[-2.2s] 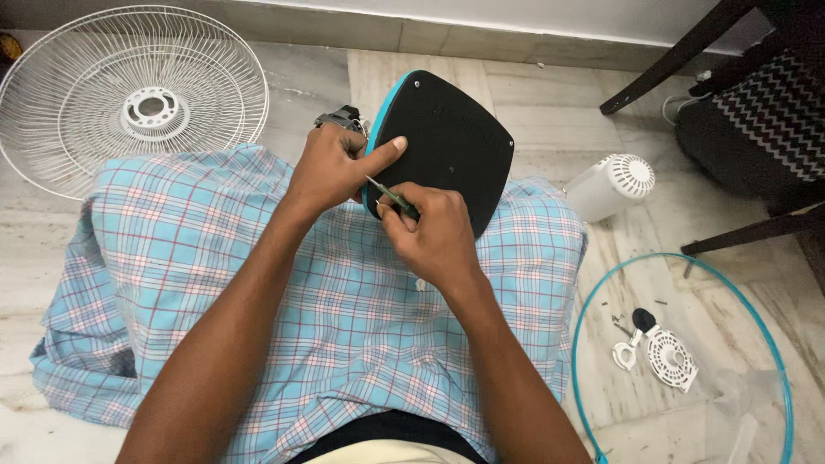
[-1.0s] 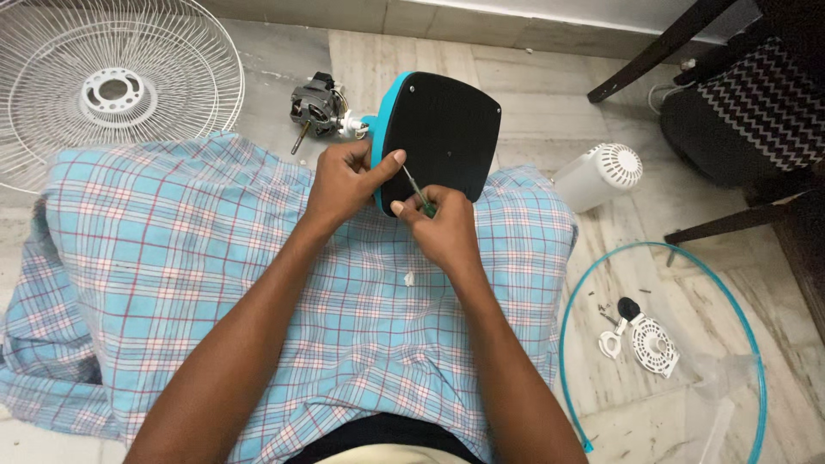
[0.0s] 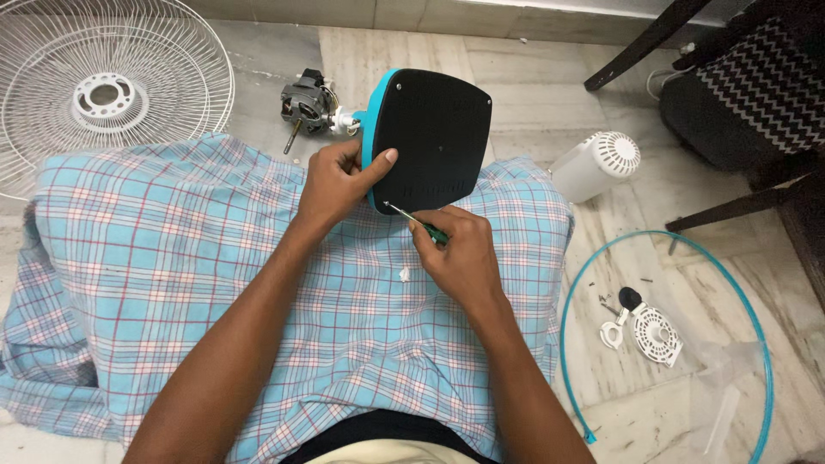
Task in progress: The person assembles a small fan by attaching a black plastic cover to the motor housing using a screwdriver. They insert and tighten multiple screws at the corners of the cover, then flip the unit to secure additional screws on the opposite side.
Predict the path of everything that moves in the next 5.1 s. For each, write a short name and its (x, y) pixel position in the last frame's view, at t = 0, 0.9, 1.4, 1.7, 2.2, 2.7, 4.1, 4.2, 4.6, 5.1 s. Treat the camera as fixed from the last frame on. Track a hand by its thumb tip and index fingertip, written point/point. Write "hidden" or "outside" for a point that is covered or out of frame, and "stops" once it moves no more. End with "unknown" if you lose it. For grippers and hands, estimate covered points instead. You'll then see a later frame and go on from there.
left hand: (392, 156)/(377, 175) (396, 164)/(375, 178) (396, 165)/(378, 177) (395, 165)/(379, 178) (394, 164)/(376, 182) (393, 166)/(380, 179) (391, 165)/(379, 180) (390, 164)/(379, 180) (392, 167)/(379, 182) (394, 177)/(374, 206)
right hand: (413, 226)/(413, 218) (412, 229)/(412, 221) (410, 226)/(412, 225) (407, 224)/(417, 234) (416, 230)/(417, 229) (404, 210)/(413, 222) (415, 237)/(414, 226) (411, 236)/(414, 235) (401, 239)/(411, 240) (412, 234)/(409, 226)

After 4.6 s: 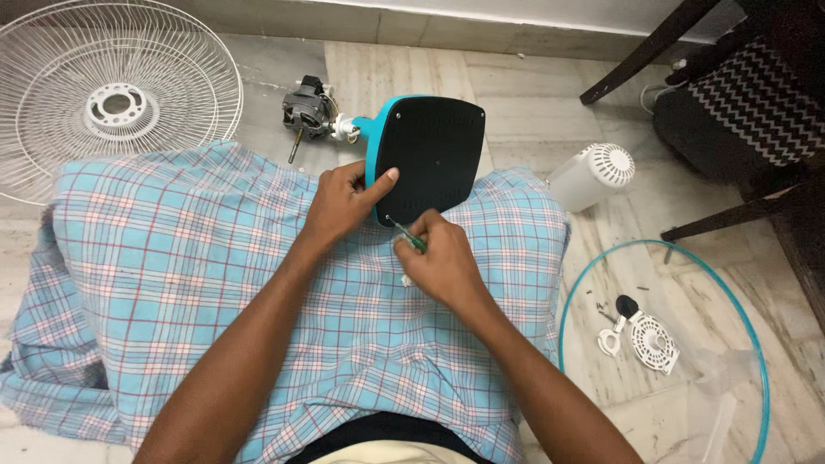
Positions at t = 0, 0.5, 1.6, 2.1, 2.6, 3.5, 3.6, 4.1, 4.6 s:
left hand: (395, 173)/(382, 188) (396, 183)/(377, 211) (393, 186)/(373, 216) stops
right hand: (403, 244)/(413, 245) (414, 238)/(412, 231) (404, 240)/(399, 230) (403, 245)/(411, 237) (404, 241)/(404, 237) (409, 240)/(410, 232) (405, 240)/(404, 230) (403, 232)/(395, 239) (410, 240)/(407, 233)

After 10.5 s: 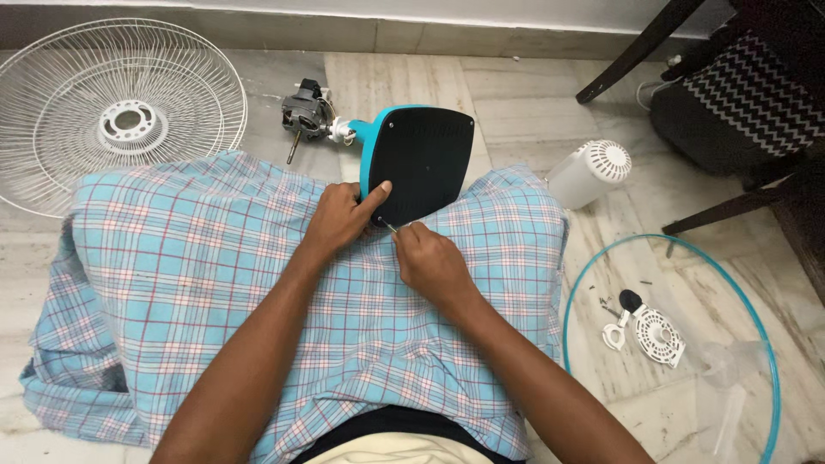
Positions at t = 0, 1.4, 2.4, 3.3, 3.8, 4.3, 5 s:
blue fan base with black cover and attached motor: (418, 164) (416, 166) (415, 166) (406, 181) (397, 194) (409, 179) (409, 179)
green-handled screwdriver: (398, 233) (400, 237) (398, 237) (492, 224) (489, 225) (487, 228) (614, 283)
small silver screw: (379, 218) (377, 220) (377, 219) (368, 253) stops
left hand: (389, 185)/(371, 218) (386, 186)/(371, 218) (386, 188)/(369, 220) (364, 233)/(335, 250) (352, 259)/(316, 270) (383, 153)/(380, 103) (585, 253)/(586, 249)
right hand: (393, 238)/(404, 242) (400, 230)/(392, 237) (403, 233)/(390, 240) (482, 222)/(475, 225) (480, 224)/(472, 227) (480, 225)/(469, 229) (602, 278)/(600, 278)

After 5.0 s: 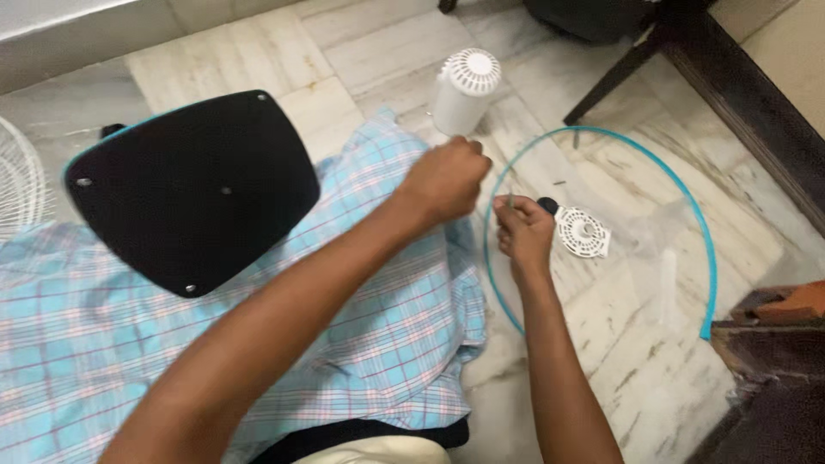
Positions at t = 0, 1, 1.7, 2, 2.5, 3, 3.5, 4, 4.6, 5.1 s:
blue fan base with black cover and attached motor: (196, 191) (196, 191) (196, 191) (196, 191) (196, 191) (220, 188) (196, 146) (203, 155) (203, 229) (192, 237)
green-handled screwdriver: (511, 204) (541, 200) (532, 203) (547, 195) (505, 140) (402, 143) (389, 145) (326, 145) (185, 191) (152, 198)
small silver screw: hidden hidden hidden hidden hidden (358, 160) (347, 162) (282, 167) (136, 203) (99, 210)
left hand: (469, 184)/(469, 179) (493, 205)/(495, 198) (497, 203)/(501, 193) (489, 191)/(503, 175) (317, 171)/(330, 135) (318, 188)/(310, 161) (256, 68)/(194, 50) (88, 54)/(67, 107) (101, 205)/(88, 178) (100, 205)/(92, 177)
right hand: (497, 203)/(497, 203) (532, 208)/(529, 206) (527, 209)/(527, 210) (532, 197)/(531, 198) (477, 138)/(481, 142) (363, 156)/(370, 151) (353, 158)/(356, 154) (286, 160)/(291, 158) (136, 208)/(143, 197) (92, 211)/(106, 201)

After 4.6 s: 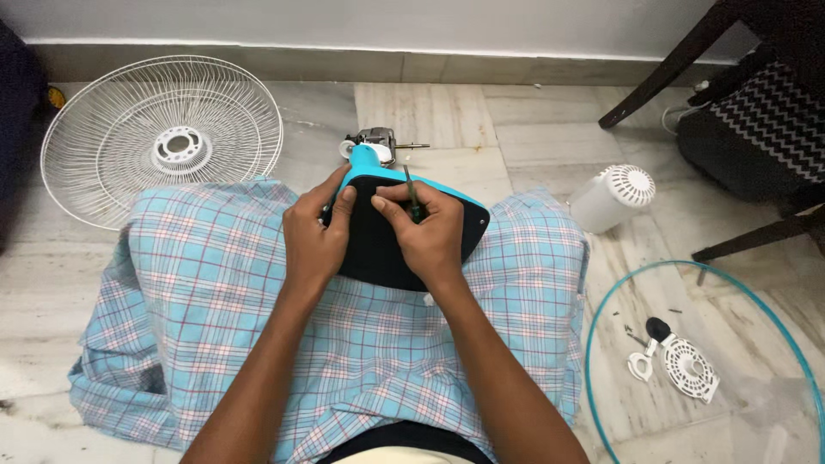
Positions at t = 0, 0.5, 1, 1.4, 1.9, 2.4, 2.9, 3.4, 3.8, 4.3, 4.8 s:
blue fan base with black cover and attached motor: (400, 229) (392, 232) (390, 233) stops
green-handled screwdriver: (412, 198) (395, 196) (388, 189) (402, 170) (407, 177) (403, 213) (391, 212) (384, 207) (382, 207) (381, 218) (377, 205)
small silver screw: (374, 195) (355, 192) (356, 188) (361, 184) (362, 189) stops
right hand: (377, 199)/(382, 193) (356, 192)/(365, 188) (363, 186)/(368, 182) (367, 186)/(395, 178) (365, 194)/(392, 185) (396, 218)/(396, 192) (387, 215)/(385, 197) (380, 212)/(383, 196) (378, 210)/(388, 223) (372, 227)/(391, 205) (377, 217)/(374, 203)

